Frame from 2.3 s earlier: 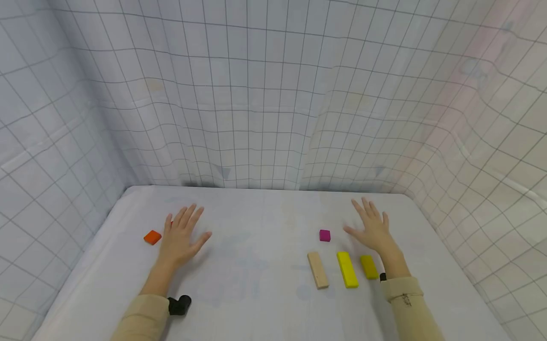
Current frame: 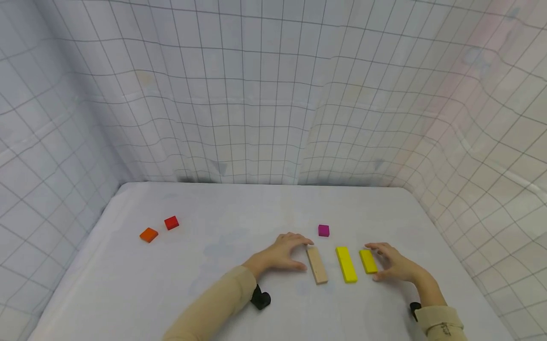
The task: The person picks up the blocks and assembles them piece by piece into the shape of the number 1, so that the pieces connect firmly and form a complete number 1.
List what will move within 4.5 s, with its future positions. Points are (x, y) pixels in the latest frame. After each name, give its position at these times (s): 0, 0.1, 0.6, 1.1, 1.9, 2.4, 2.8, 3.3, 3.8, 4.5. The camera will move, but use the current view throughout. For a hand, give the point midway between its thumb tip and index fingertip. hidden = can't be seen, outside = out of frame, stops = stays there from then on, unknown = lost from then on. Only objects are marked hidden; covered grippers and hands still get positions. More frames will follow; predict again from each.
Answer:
natural wooden rectangular block: (317, 265) (317, 265) (317, 265) (317, 266) (317, 267) (317, 266) (315, 265) (308, 262) (295, 262) (275, 267)
left hand: (301, 256) (302, 256) (306, 257) (306, 257) (301, 258) (299, 260) (297, 260) (289, 258) (276, 260) (257, 267)

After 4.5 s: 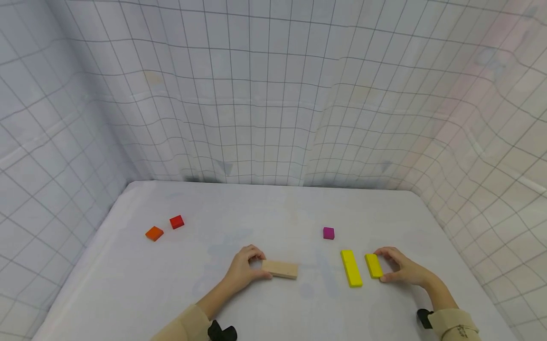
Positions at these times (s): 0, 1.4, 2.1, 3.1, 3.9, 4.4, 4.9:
short yellow block: (373, 265) (373, 266) (373, 264) (354, 245) (313, 243) (295, 246) (290, 247)
left hand: (261, 268) (256, 279) stops
right hand: (368, 266) (368, 266) (367, 264) (348, 246) (307, 244) (290, 245) (283, 247)

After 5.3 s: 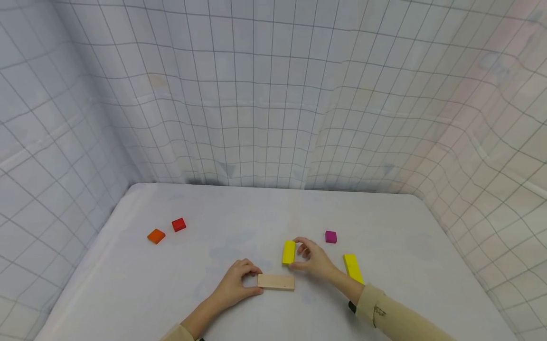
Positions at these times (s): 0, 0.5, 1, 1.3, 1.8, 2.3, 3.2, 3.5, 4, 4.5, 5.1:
short yellow block: (289, 252) (287, 256) (284, 260) (283, 260) (281, 261) stops
right hand: (282, 253) (281, 256) (277, 260) (277, 258) (276, 258) (274, 259) (273, 260) (278, 253) (300, 242) (326, 248) (343, 258)

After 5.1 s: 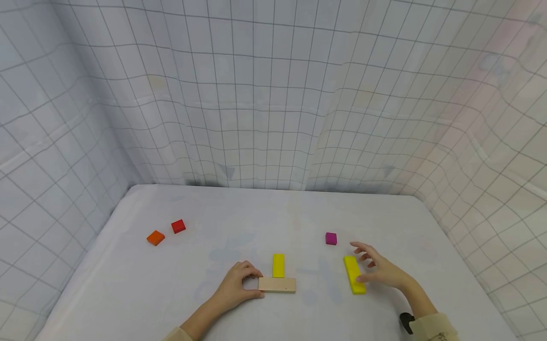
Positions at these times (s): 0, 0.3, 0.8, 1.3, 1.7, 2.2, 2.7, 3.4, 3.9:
long yellow block: (354, 275) (354, 275) (354, 275) (354, 275) (354, 275) (354, 275) (355, 273) (343, 260) (324, 248)
right hand: (344, 260) (347, 265) (347, 269) (348, 271) (348, 272) (347, 273) (349, 270) (337, 258) (318, 247)

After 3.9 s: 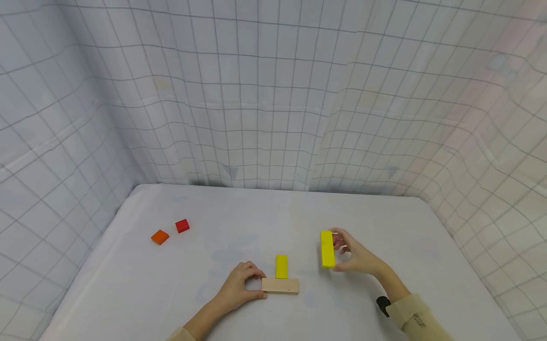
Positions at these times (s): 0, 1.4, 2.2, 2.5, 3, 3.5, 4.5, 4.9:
long yellow block: (327, 249) (292, 237) (287, 239) (287, 240) (287, 240) (283, 240) stops
right hand: (321, 248) (286, 236) (281, 238) (281, 239) (282, 237) (279, 237) (278, 237) (283, 231)

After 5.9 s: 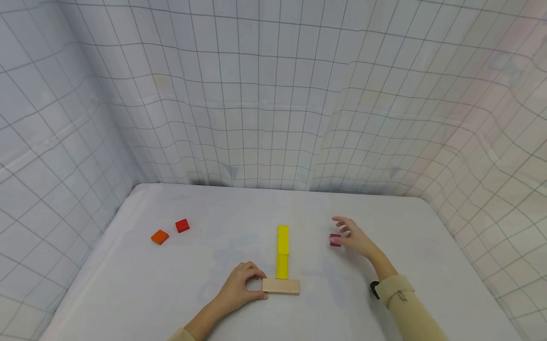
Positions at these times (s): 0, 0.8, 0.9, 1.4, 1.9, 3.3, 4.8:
small magenta cube: (335, 240) (335, 240) (335, 240) (335, 240) (336, 240) (316, 226) (287, 219)
right hand: (324, 229) (329, 239) (329, 240) (329, 240) (329, 241) (310, 226) (281, 218)

